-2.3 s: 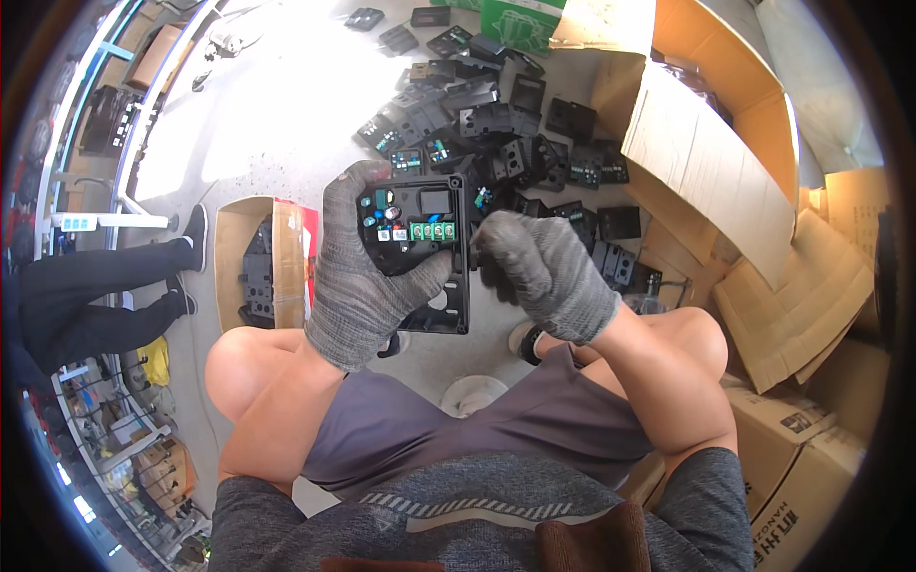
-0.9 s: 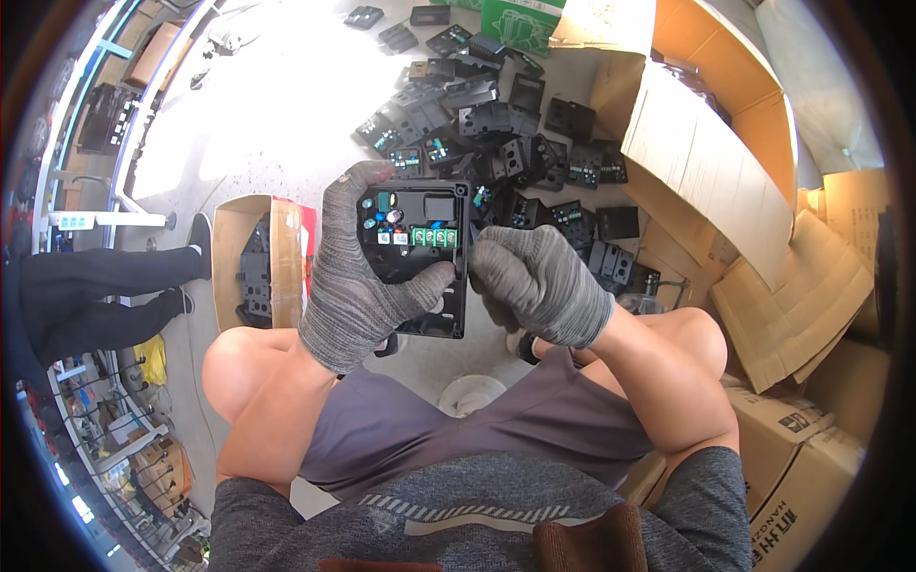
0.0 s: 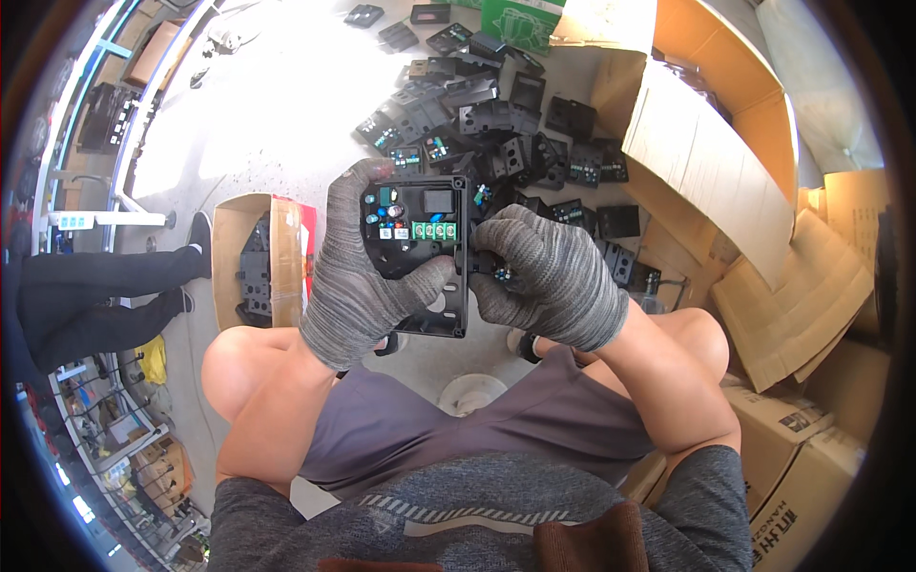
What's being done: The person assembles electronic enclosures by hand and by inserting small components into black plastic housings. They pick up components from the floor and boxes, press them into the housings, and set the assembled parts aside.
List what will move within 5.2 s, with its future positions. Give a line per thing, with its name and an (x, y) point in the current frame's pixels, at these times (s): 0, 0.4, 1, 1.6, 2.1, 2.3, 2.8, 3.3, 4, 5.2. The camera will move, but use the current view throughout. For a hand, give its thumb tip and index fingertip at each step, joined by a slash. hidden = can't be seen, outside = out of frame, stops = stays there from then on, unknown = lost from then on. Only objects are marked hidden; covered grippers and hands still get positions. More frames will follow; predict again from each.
black plastic housing with circuit board: (415, 253) (422, 257) (423, 268) (238, 255) hidden hidden hidden hidden hidden hidden
black plastic housing with circuit board: hidden hidden (367, 244) (367, 244) (367, 244) (364, 243) (434, 251) (344, 204) (366, 212) (424, 174)
clear plastic bag of small parts: (644, 303) (644, 303) (644, 303) (644, 303) (644, 303) (644, 303) (644, 303) (644, 303) (624, 318) hidden
left hand: (453, 263)/(391, 165) (457, 282)/(394, 171) (446, 281)/(400, 198) (276, 239)/(266, 234) (375, 269)/(367, 216) (372, 256)/(357, 217) (393, 207)/(487, 223) (353, 214)/(371, 180) (377, 224)/(383, 200) (436, 225)/(423, 173)
right hand: (482, 280)/(478, 234) (475, 282)/(483, 266) (464, 273)/(468, 286) (510, 229)/(518, 191) (595, 230)/(601, 184) (598, 226)/(604, 183) (506, 236)/(507, 197) (742, 248)/(742, 234) (621, 296)/(617, 302) (446, 185)/(447, 180)

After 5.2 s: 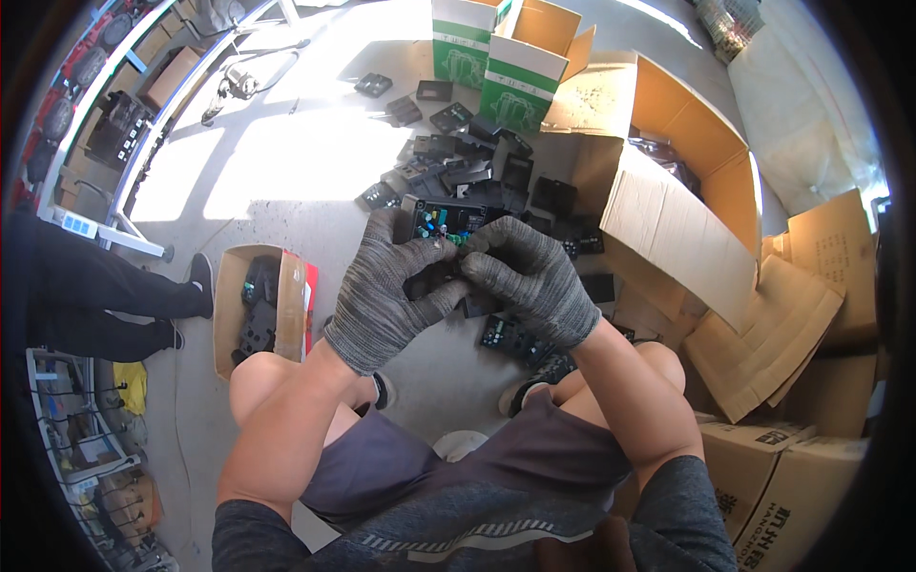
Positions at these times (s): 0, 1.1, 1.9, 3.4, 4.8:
black plastic housing with circuit board: (447, 246) (450, 248) (448, 251) (450, 252) (416, 270)
small black cable gland: (461, 259) (478, 269) (471, 272) (469, 275) (487, 276)
left hand: (457, 288)/(451, 245) (464, 289)/(465, 245) (463, 292)/(463, 248) (463, 289)/(462, 252) (439, 267)/(379, 202)
right hand: (472, 257)/(471, 252) (498, 235)/(478, 267) (487, 263)/(475, 285) (472, 275)/(478, 280) (491, 286)/(485, 255)

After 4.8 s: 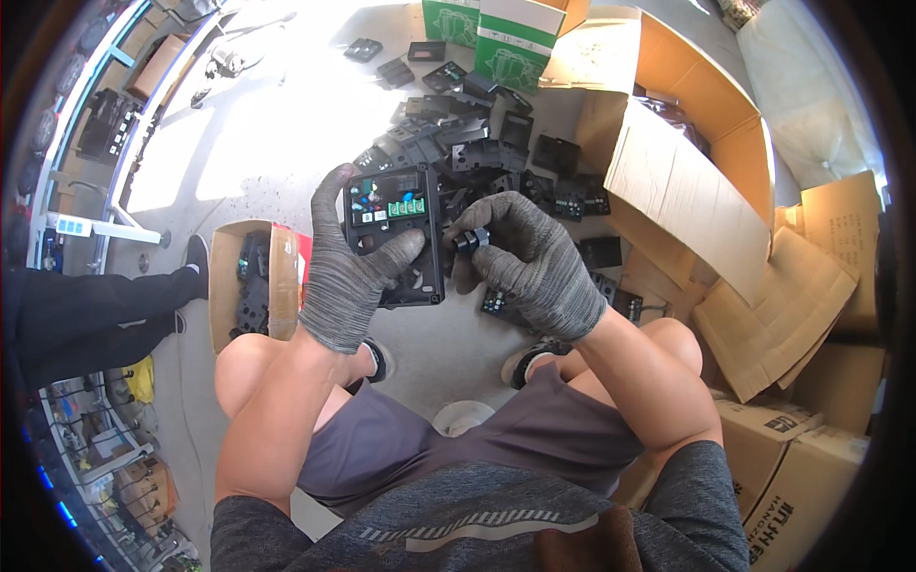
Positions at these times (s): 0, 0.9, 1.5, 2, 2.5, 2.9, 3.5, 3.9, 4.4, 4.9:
black plastic housing with circuit board: (395, 237) (408, 250) (413, 247) (414, 246) (417, 250) (425, 255) (427, 262) (429, 272) (308, 278) hidden
small black cable gland: (471, 240) (469, 255) (479, 259) (480, 258) (482, 260) (484, 267) (486, 275) (482, 287) hidden hidden
left hand: (419, 233)/(353, 167) (444, 258)/(370, 160) (450, 259)/(372, 156) (454, 259)/(375, 155) (456, 263)/(379, 157) (459, 271)/(387, 162) (462, 284)/(390, 171) (468, 302)/(383, 178) (315, 257)/(315, 250) (380, 271)/(368, 245)
right hand: (477, 252)/(468, 217) (460, 263)/(469, 245) (465, 280)/(479, 218) (470, 280)/(480, 221) (477, 259)/(481, 249) (476, 271)/(483, 282) (480, 278)/(483, 272) (484, 280)/(486, 301) (508, 280)/(515, 251) (718, 197)/(710, 185)

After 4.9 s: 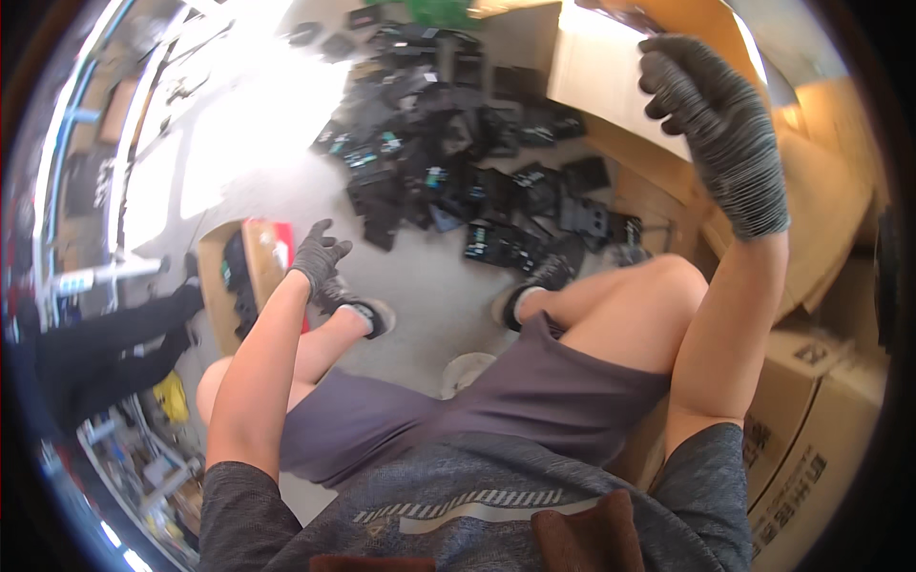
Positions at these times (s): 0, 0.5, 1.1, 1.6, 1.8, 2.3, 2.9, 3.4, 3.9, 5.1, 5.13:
black plastic housing with circuit board: (381, 226) (355, 214) (387, 223) (350, 251) (378, 194) (318, 187) (322, 182) (334, 175) stops
small black cable gland: hidden hidden hidden (673, 165) (498, 106) (324, 194) (339, 193) (348, 187) (356, 187) (358, 195) (363, 194)
clear plastic bag of small parts: (630, 257) (604, 268) (615, 270) hidden hidden hidden hidden hidden hidden hidden hidden
left hand: (344, 245)/(330, 223) (368, 239)/(339, 195) (372, 206)/(393, 185) (322, 219)/(352, 161) (344, 202)/(365, 185) (332, 219)/(314, 178) (346, 222)/(335, 185) (356, 210)/(346, 169) stops
right hand: (648, 62)/(640, 54) (619, 291)/(618, 278) (616, 261)/(625, 256) (683, 170)/(666, 144) (507, 119)/(484, 88) (330, 208)/(322, 180) (336, 186)/(351, 206) (352, 168)/(359, 198) (359, 169)/(365, 197) (354, 186)/(370, 210) (356, 177)/(370, 205)

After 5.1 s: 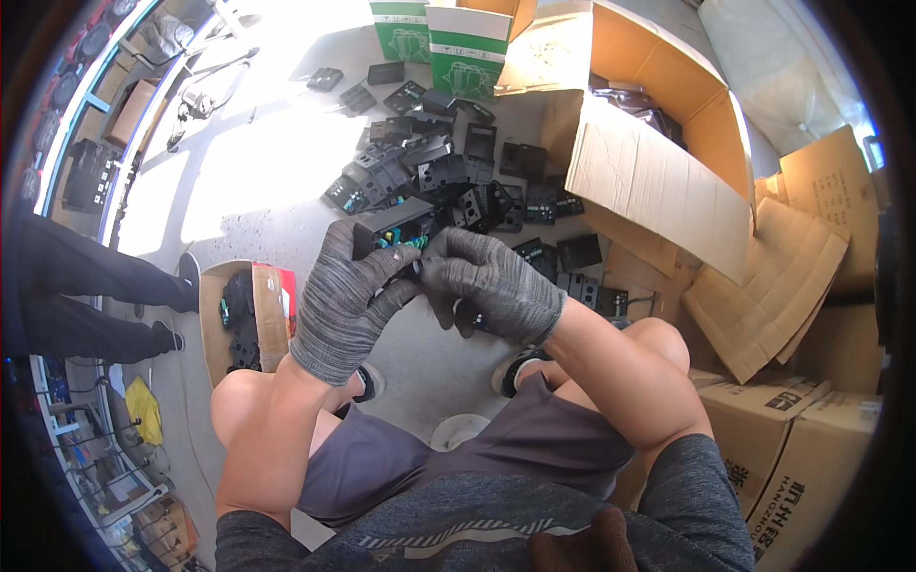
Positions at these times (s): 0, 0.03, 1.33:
right hand: (425, 260)/(428, 281) (429, 252)/(430, 277) (434, 260)/(437, 258)

